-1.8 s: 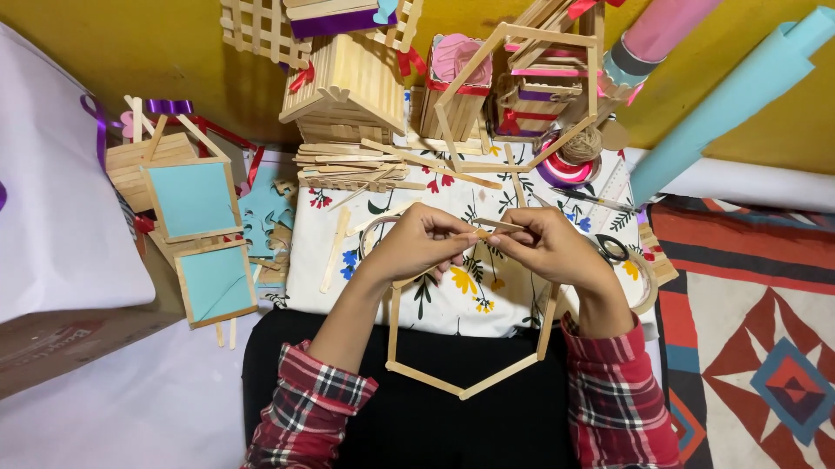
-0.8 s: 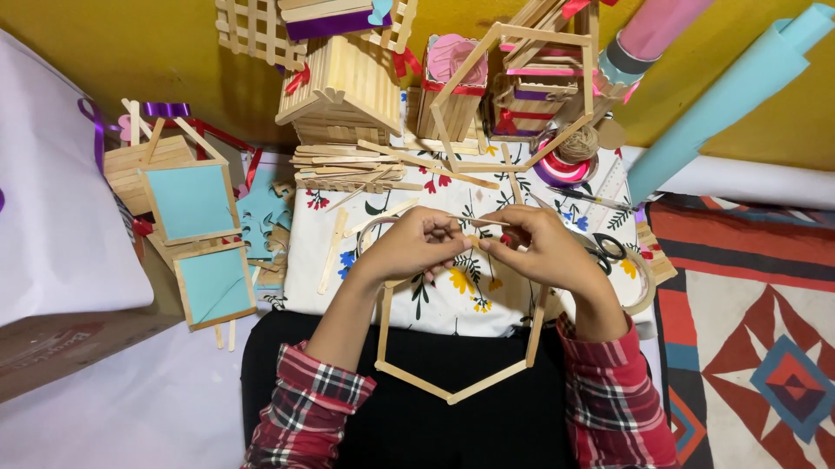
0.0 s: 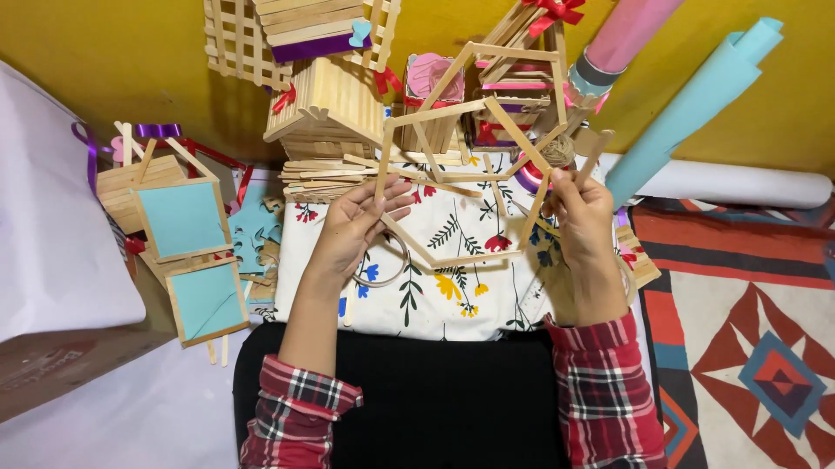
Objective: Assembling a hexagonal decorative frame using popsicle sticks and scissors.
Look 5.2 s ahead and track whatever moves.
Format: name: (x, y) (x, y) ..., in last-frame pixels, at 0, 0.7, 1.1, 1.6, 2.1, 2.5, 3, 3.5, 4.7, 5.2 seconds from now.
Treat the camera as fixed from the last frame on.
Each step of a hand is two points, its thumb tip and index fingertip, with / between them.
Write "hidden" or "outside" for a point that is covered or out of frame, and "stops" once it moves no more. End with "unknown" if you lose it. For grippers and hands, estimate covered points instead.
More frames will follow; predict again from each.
hexagonal popsicle-stick frame: (463, 182) (461, 174) (469, 181) (467, 182) (456, 184) (454, 184) (455, 183) (476, 238) (470, 282) (467, 284)
wooden popsicle stick: (590, 162) (584, 172) (585, 172) (580, 172) (563, 171) (568, 182) (566, 182) (576, 170) (465, 206) (460, 215)
left hand: (385, 200)/(393, 178) (350, 178)/(390, 185) (377, 193)/(398, 202) (370, 187)/(391, 198) (356, 179)/(383, 192) (349, 178)/(377, 190) (351, 177)/(379, 187) (398, 207)/(415, 224) (426, 230)/(421, 227) (417, 215)/(417, 214)
right hand: (555, 171)/(557, 188) (553, 183)/(550, 180) (553, 182)/(550, 179) (555, 181)/(550, 180) (539, 191)/(536, 180) (536, 196)/(536, 192) (536, 189)/(532, 185) (559, 183)/(545, 173) (487, 211)/(483, 206) (484, 221)/(484, 215)

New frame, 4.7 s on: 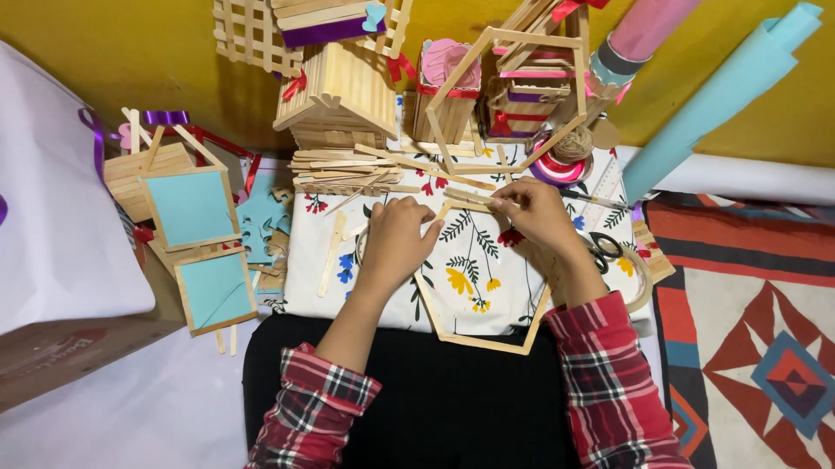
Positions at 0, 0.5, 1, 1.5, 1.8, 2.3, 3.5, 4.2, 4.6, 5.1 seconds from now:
hexagonal popsicle-stick frame: (480, 275) (477, 277) (480, 283) (480, 284) (480, 284) (473, 284) (473, 264) (478, 264) (473, 263) (483, 252)
wooden popsicle stick: (476, 198) (470, 207) (467, 216) (468, 216) (466, 216) (472, 208) (473, 197) (480, 195) (470, 193) (484, 182)
left hand: (437, 222)/(431, 219) (427, 206)/(427, 205) (441, 224)/(440, 212) (444, 227)/(438, 214) (441, 225)/(438, 213) (448, 220)/(443, 204) (417, 202)/(428, 196) (421, 200)/(433, 194) (414, 190)/(422, 197) (408, 182)/(432, 190)
right hand: (498, 204)/(495, 198) (495, 213)/(495, 207) (501, 216)/(500, 213) (499, 215)/(497, 213) (496, 216)/(496, 214) (505, 215)/(505, 206) (526, 187)/(513, 187) (536, 188)/(520, 184) (523, 193)/(518, 187) (540, 179)/(523, 167)

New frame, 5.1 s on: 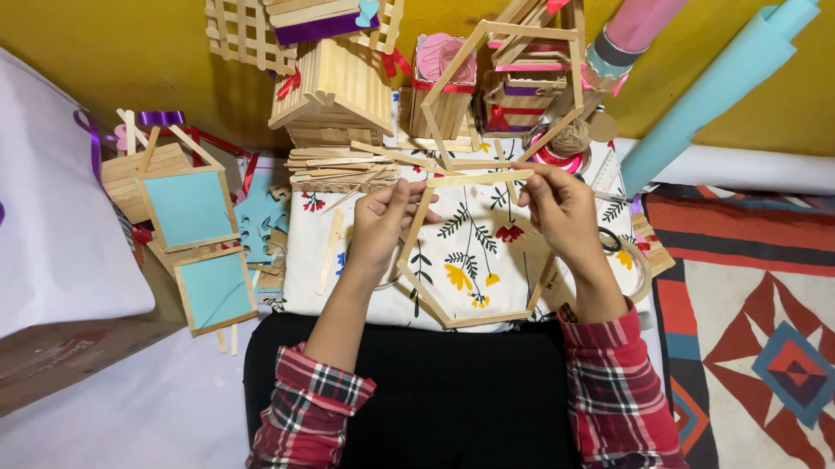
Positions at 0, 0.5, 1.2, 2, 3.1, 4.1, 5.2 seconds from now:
hexagonal popsicle-stick frame: (479, 250) (501, 207) (489, 195) (472, 187) (487, 253) (476, 172) (487, 176)
wooden popsicle stick: (479, 179) (534, 136) (445, 156) (552, 214) (539, 218) (484, 94) (493, 98)
left hand: (401, 180)/(426, 188) (428, 208)/(427, 197) (435, 218)/(431, 201) (365, 179)/(388, 177) (442, 216)/(457, 228) (396, 190)/(391, 175) (416, 193)/(410, 182)
right hand: (535, 175)/(517, 163) (589, 154)/(567, 143) (547, 190)/(543, 180) (576, 176)/(553, 174) (502, 302)/(497, 285) (564, 172)/(555, 180) (565, 175)/(558, 175)

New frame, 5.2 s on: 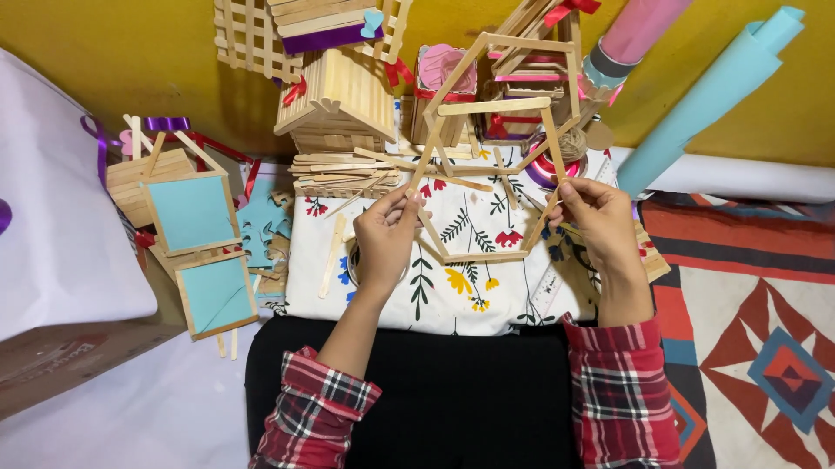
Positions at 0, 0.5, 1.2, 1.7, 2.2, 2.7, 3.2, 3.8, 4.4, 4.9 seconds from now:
hexagonal popsicle-stick frame: (487, 181) (493, 185) (474, 243) stops
wooden popsicle stick: (493, 106) (484, 109) (453, 181) stops
thin roll of white double-sided tape: (377, 262) (377, 262) (377, 262) (359, 239) (299, 267) (299, 267) (299, 267) (299, 267) (331, 238) (425, 222)
wooden popsicle stick: hidden hidden hidden hidden hidden (355, 190) (361, 211) stops
wooden popsicle stick: hidden hidden hidden hidden hidden hidden (465, 230) hidden hidden (464, 271)
left hand: (417, 196)/(411, 185) (413, 204)/(414, 198) (381, 295)/(385, 289) (374, 272)/(377, 264) (352, 204)/(351, 200) (365, 242)/(363, 240) (327, 219)/(326, 215) (341, 226)/(348, 226) (376, 262)/(376, 258) (442, 249)/(462, 206)
right hand: (562, 181)/(555, 181) (576, 178)/(565, 175) (540, 220)/(540, 212) (426, 257)/(422, 223) (422, 250)/(416, 233) (410, 185)/(408, 180) (491, 236)/(495, 234) (420, 176)/(421, 171) (480, 248)/(478, 250) (461, 229)/(463, 194)

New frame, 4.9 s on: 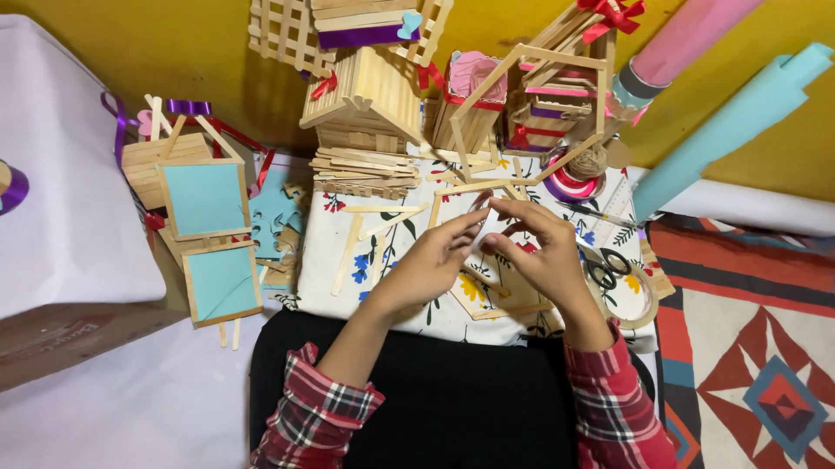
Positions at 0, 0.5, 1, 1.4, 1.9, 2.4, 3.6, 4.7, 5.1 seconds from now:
thin roll of white double-sided tape: (475, 229) (483, 210) (479, 217) (479, 216) (480, 218) (464, 223) (453, 233) (466, 254) (460, 258)
black-handled scissors: (595, 258) (595, 258) (595, 258) (595, 258) (596, 261) (597, 218) (532, 236) (594, 253) (594, 253)
left hand: (465, 255)/(489, 214) (475, 246)/(477, 194) (482, 249)/(485, 197) (483, 252)/(490, 207) (479, 245)/(479, 211) (463, 234)/(460, 206) (457, 247)/(461, 228) (470, 268)/(481, 230) (469, 267)/(481, 232)
right hand: (485, 237)/(491, 202) (491, 227)/(495, 226) (489, 230)/(496, 227) (490, 234)/(494, 226) (604, 280)/(606, 263) (606, 247)/(609, 224) (551, 256)/(553, 234) (490, 237)/(494, 220) (480, 235)/(480, 233)

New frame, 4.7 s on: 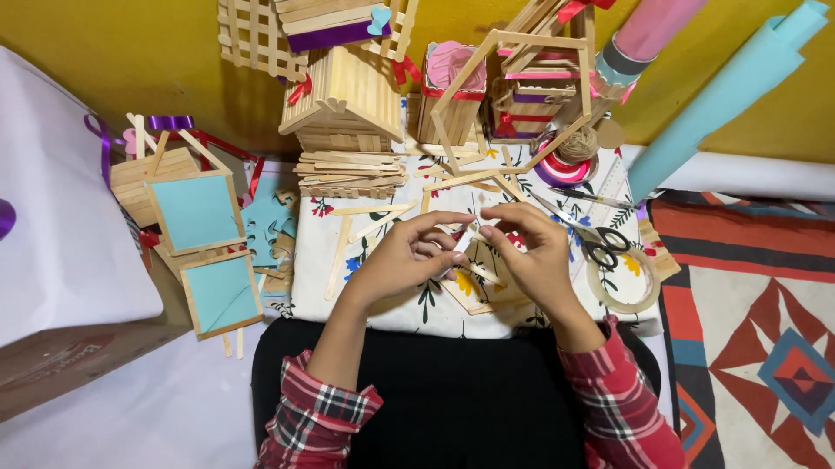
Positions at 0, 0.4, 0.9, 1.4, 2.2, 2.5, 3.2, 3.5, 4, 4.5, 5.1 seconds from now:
thin roll of white double-sided tape: (454, 248) (450, 251) (397, 216) (381, 227) stops
wooden popsicle stick: (475, 236) (475, 236) (475, 236) (464, 238) (477, 223) (490, 227) (488, 229) (491, 228) (499, 225) (500, 226) (485, 234)
left hand: (460, 261)/(470, 222) (459, 261)/(469, 224) (415, 247)/(424, 208) (439, 243)/(447, 237) (463, 227)/(465, 229) (473, 236)/(475, 229) (473, 233)/(476, 232) (471, 235)/(473, 234) (476, 240)/(480, 235) stops
right hand: (479, 228)/(482, 210) (469, 227)/(469, 225) (484, 246)/(484, 210) (498, 241)/(495, 211) (481, 225)/(484, 227) (509, 212)/(508, 217) (487, 230)/(492, 232) (481, 234)/(487, 238) (485, 236)/(493, 241) (477, 236)/(487, 243) (485, 232)/(487, 227)

